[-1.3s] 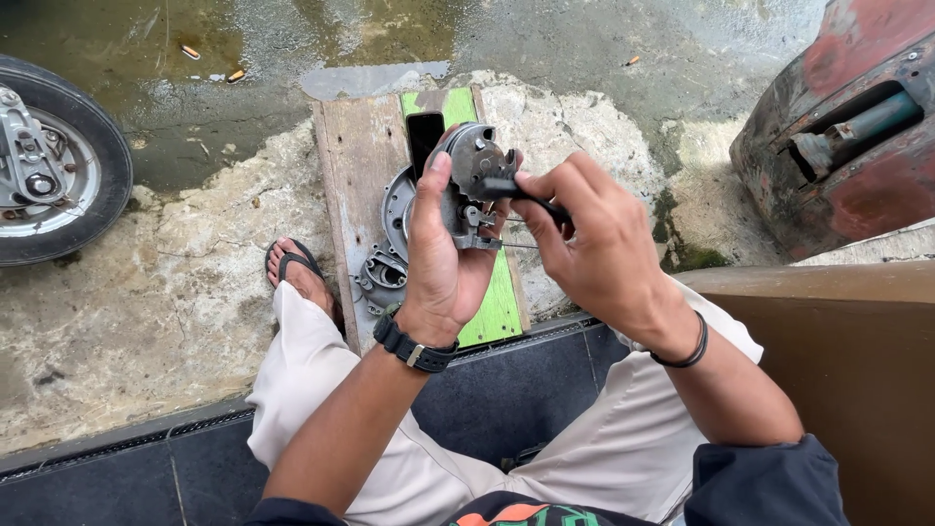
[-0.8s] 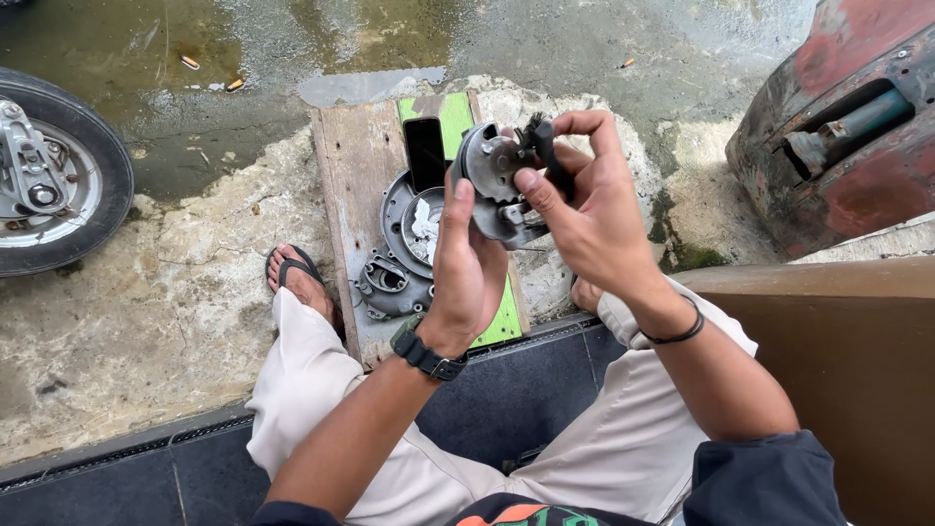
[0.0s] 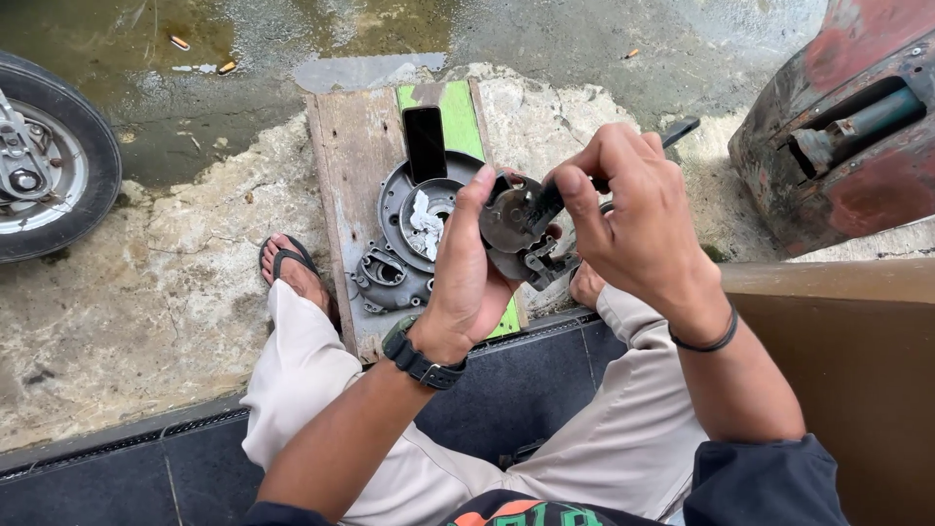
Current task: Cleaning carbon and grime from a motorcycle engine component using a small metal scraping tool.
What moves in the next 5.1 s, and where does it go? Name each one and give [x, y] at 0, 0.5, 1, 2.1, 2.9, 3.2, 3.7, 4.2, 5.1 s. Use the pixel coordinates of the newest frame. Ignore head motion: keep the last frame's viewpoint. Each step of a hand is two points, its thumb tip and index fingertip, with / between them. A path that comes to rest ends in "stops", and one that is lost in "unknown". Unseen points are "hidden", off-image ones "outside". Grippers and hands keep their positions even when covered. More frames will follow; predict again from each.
black long-handled cleaning brush: [611, 172] [628, 162] [635, 162] [631, 187] [634, 202] [651, 188] [657, 189] [639, 205] [633, 212]
left hand: [480, 178]/[521, 180] [473, 178]/[511, 194] [484, 165]/[510, 189] [484, 185]/[493, 197] [483, 184]/[495, 199] [485, 185]/[495, 200] [494, 188]/[500, 203] stops
right hand: [557, 169]/[575, 188] [587, 158]/[579, 124] [592, 151]/[584, 130] [567, 174]/[563, 159] [576, 163]/[568, 157] [594, 145]/[587, 137] [602, 144]/[596, 137] [581, 162]/[575, 155] [578, 167]/[574, 160]

